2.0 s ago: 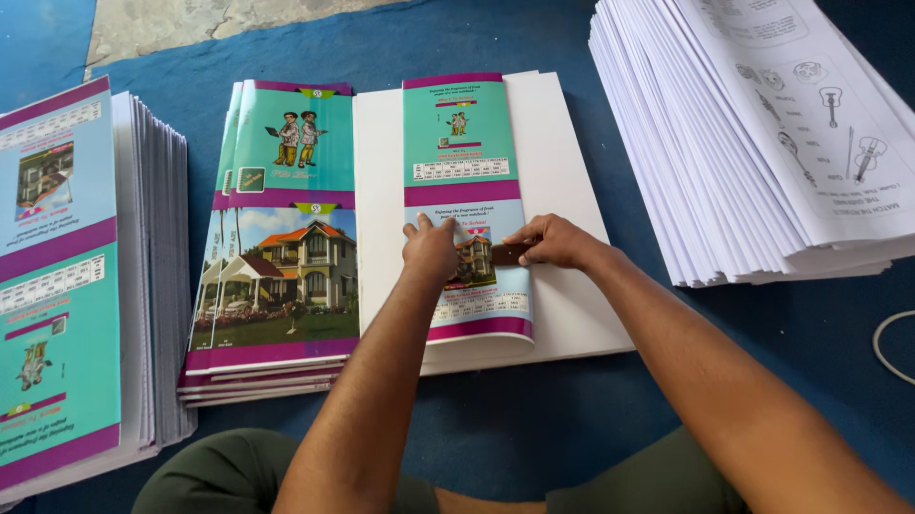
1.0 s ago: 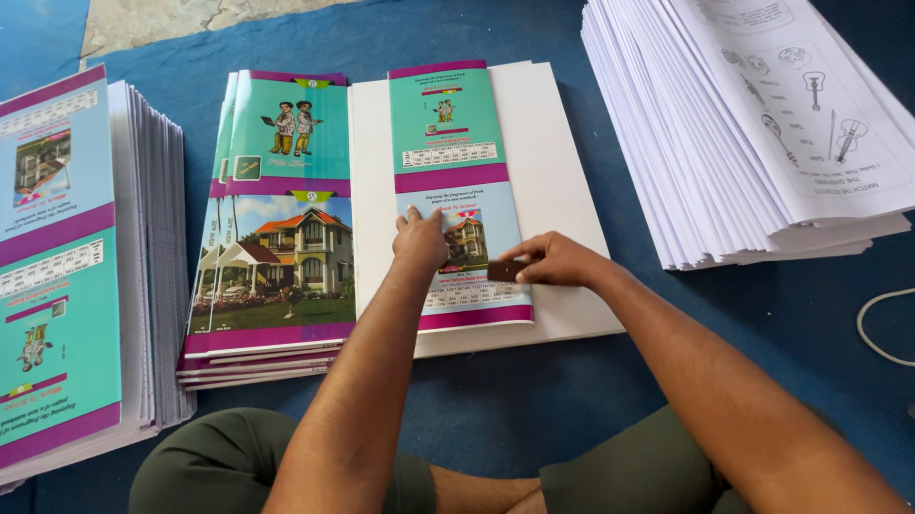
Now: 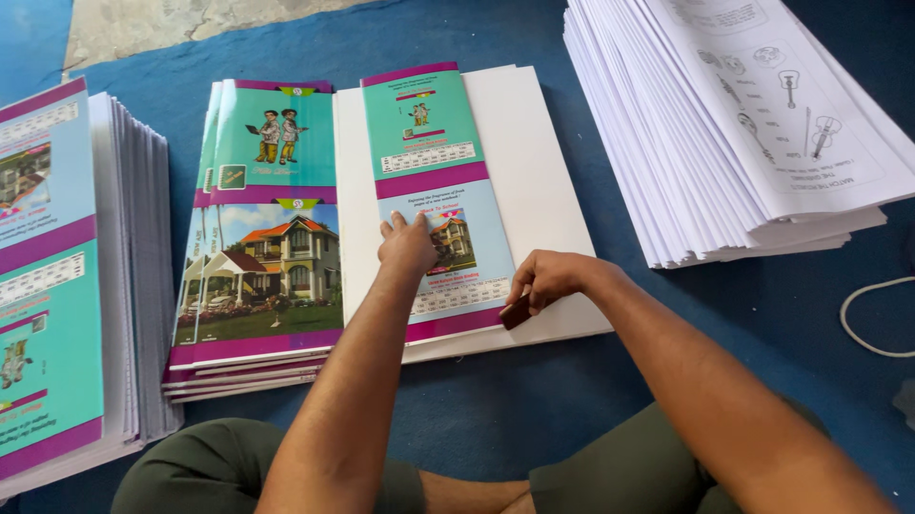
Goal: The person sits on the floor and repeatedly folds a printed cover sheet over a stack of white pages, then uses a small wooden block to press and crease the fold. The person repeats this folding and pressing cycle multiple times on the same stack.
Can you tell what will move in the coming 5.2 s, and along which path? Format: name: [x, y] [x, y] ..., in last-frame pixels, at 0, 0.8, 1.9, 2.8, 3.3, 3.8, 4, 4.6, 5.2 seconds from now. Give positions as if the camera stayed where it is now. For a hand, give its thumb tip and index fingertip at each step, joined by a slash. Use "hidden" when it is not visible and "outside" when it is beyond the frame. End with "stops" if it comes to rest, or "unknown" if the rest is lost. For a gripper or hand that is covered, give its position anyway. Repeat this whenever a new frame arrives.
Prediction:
small dark brown wooden block: [518, 311] [602, 221] [623, 236] stops
white pages with teal and purple cover: [436, 193] [433, 192] [417, 188] [372, 137] [303, 167] [278, 191] [276, 195] [273, 205] [266, 203]
white pages with teal and purple cover: [526, 197] [526, 197] [526, 197] [526, 197] [526, 197] [526, 197] [526, 197] [526, 197] [459, 205]
left hand: [427, 250]/[421, 211] [421, 242]/[427, 235] [482, 253]/[459, 210] [378, 210]/[381, 192] [260, 191]/[260, 152] [224, 232]/[207, 201] [235, 252]/[207, 221] [227, 274]/[196, 250] [294, 228]/[266, 197]
right hand: [536, 312]/[511, 304] [606, 218]/[606, 204] [551, 238]/[577, 231] [556, 234]/[582, 226] [562, 233]/[586, 223] [568, 235]/[593, 224] [569, 234]/[602, 214] [568, 236]/[598, 221] [577, 213]/[584, 201]

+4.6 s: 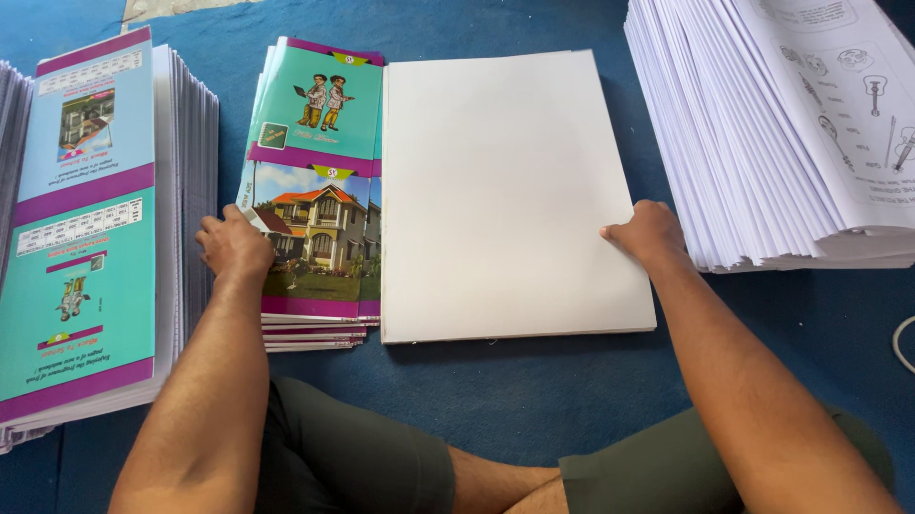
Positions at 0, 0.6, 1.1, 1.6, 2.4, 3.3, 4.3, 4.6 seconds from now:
left hand: [261, 238]/[234, 212] [330, 199]/[306, 166] [381, 213]/[370, 208] [391, 224]/[390, 232] [406, 260]/[399, 267] [408, 267]/[400, 276] [410, 280]/[408, 278] [410, 279]/[409, 278]
right hand: [602, 233]/[635, 221] [614, 210]/[622, 199] [621, 207]/[622, 192] [622, 207]/[622, 192] [614, 252]/[634, 242] [609, 238]/[628, 232] [611, 236]/[628, 248] [617, 234]/[630, 250]

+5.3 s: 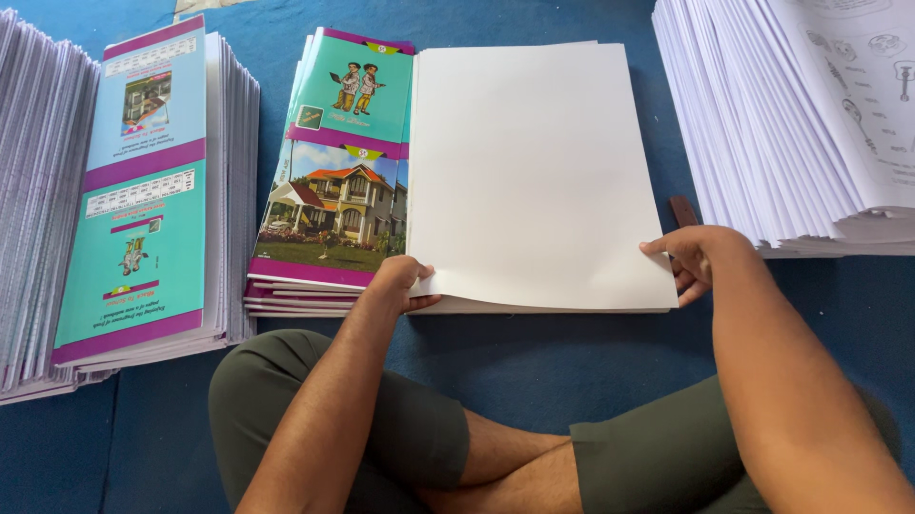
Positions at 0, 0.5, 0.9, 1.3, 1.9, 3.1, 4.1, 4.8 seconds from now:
white pages with teal and purple cover: [530, 171] [533, 168] [531, 168] [531, 168] [529, 167] [536, 172] [540, 174] [543, 157]
left hand: [430, 266]/[427, 266] [431, 265]/[428, 263] [431, 264]/[428, 264] [431, 264]/[428, 264] [433, 266]/[429, 264] [453, 263]/[446, 243] [469, 262]/[464, 243] [495, 215]/[493, 231]
right hand: [643, 250]/[660, 273] [647, 243]/[657, 258] [643, 243]/[654, 263] [640, 240]/[653, 256] [640, 227]/[646, 240] [654, 164]/[667, 180] [554, 185]/[581, 194] [492, 217]/[511, 223]

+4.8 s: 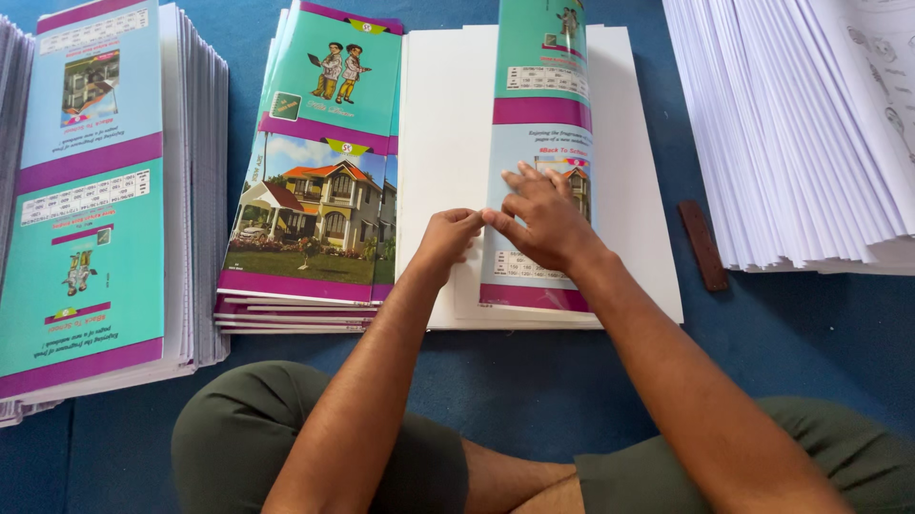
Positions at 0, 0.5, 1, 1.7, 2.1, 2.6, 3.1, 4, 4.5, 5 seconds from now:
white pages with teal and purple cover: [540, 150] [533, 145] [534, 149] [531, 154] [527, 153] [526, 153] [526, 154] [526, 162] stops
left hand: [488, 210]/[486, 226] [484, 220]/[482, 229] [475, 203]/[447, 205] [475, 217]/[451, 204] [464, 214]/[453, 203] [458, 212]/[453, 202] [477, 214]/[478, 210] [521, 253]/[525, 185] stops
right hand: [487, 216]/[506, 221] [546, 170]/[561, 123] [538, 180]/[554, 140] [526, 189]/[541, 150] [520, 190]/[533, 151] [519, 191]/[534, 152] [517, 193]/[533, 154] [531, 186]/[539, 136] [528, 192]/[538, 143] [524, 194]/[538, 144]

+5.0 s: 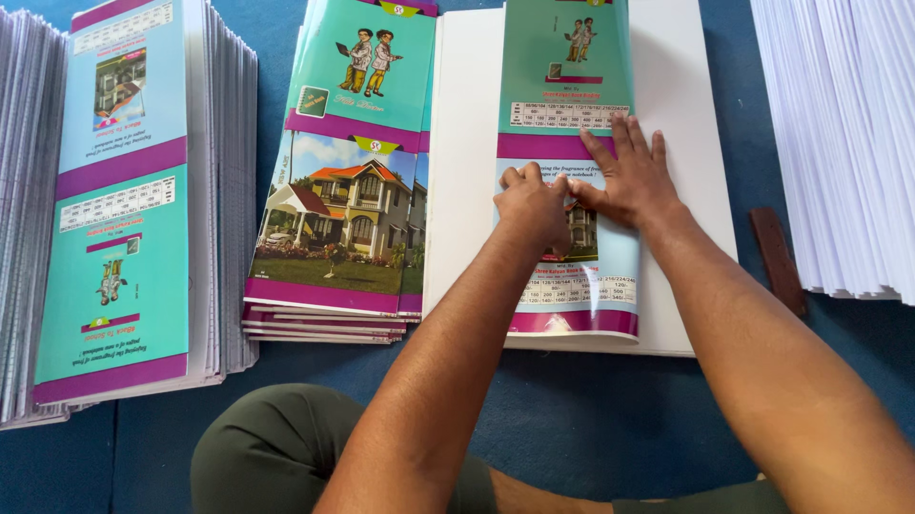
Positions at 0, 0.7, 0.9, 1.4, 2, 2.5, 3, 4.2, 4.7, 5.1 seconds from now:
small dark brown wooden block: [776, 260] [776, 260] [776, 260] [756, 246] [656, 207] [646, 149] [639, 81] [646, 3] [637, 50] [630, 92]
white pages with teal and purple cover: [568, 156] [562, 151] [560, 150] [561, 150] [564, 151] [567, 157] [568, 171] [568, 197] [561, 185] [560, 177]
left hand: [554, 255]/[561, 178] [552, 252]/[557, 174] [549, 250]/[556, 177] [547, 251]/[554, 172] [551, 252]/[556, 173] [551, 257]/[558, 188] [550, 264]/[555, 197] [552, 280]/[555, 208] [549, 262]/[555, 199] [543, 250]/[554, 187]
right hand: [565, 186]/[582, 130] [723, 185]/[733, 169] [747, 224]/[754, 221] [725, 219]/[749, 220] [646, 206]/[628, 172] [642, 162]/[630, 132] [640, 108]/[631, 77] [641, 43]/[654, 7] [627, 91]/[626, 56] [613, 130]/[605, 97]

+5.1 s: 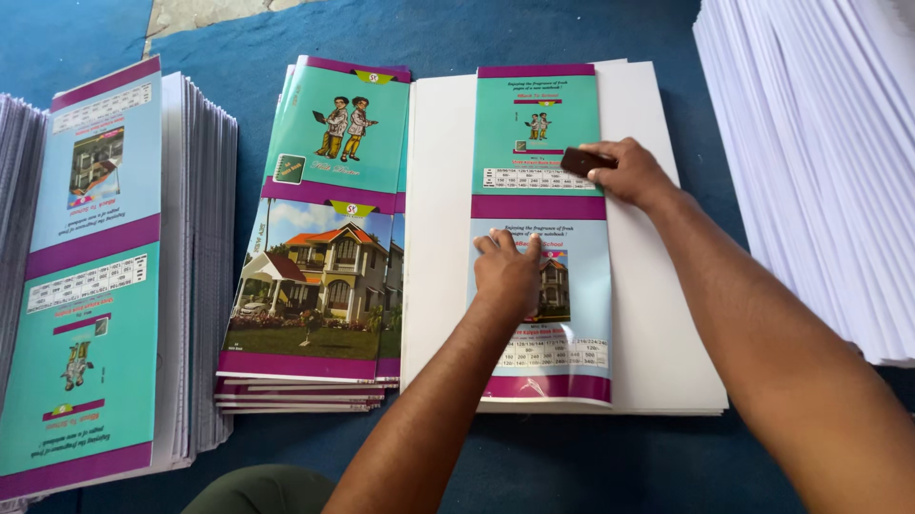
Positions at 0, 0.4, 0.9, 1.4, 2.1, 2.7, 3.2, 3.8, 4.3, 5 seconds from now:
small dark brown wooden block: [589, 163] [593, 233] [615, 345] [625, 431] [698, 429] [797, 422] [797, 422] [797, 422] [797, 422] hidden
white pages with teal and purple cover: [539, 221] [536, 212] [530, 206] [528, 202] [525, 195] [521, 198] [479, 188] [409, 155] [349, 167] [340, 187]
left hand: [526, 294]/[534, 232] [521, 284]/[530, 223] [519, 280]/[518, 213] [518, 281]/[516, 209] [537, 261]/[533, 238] [587, 283]/[547, 222] [531, 239]/[512, 236] [416, 184]/[408, 156] [297, 194]/[286, 165] [277, 243]/[252, 214]
right hand: [588, 176]/[579, 145] [579, 220]/[565, 190] [580, 277]/[555, 248] [592, 333]/[562, 309] [623, 318]/[601, 293] [704, 269]/[731, 249] [643, 271]/[680, 255] [648, 264]/[684, 247] [653, 265]/[692, 242] [656, 261]/[692, 250]

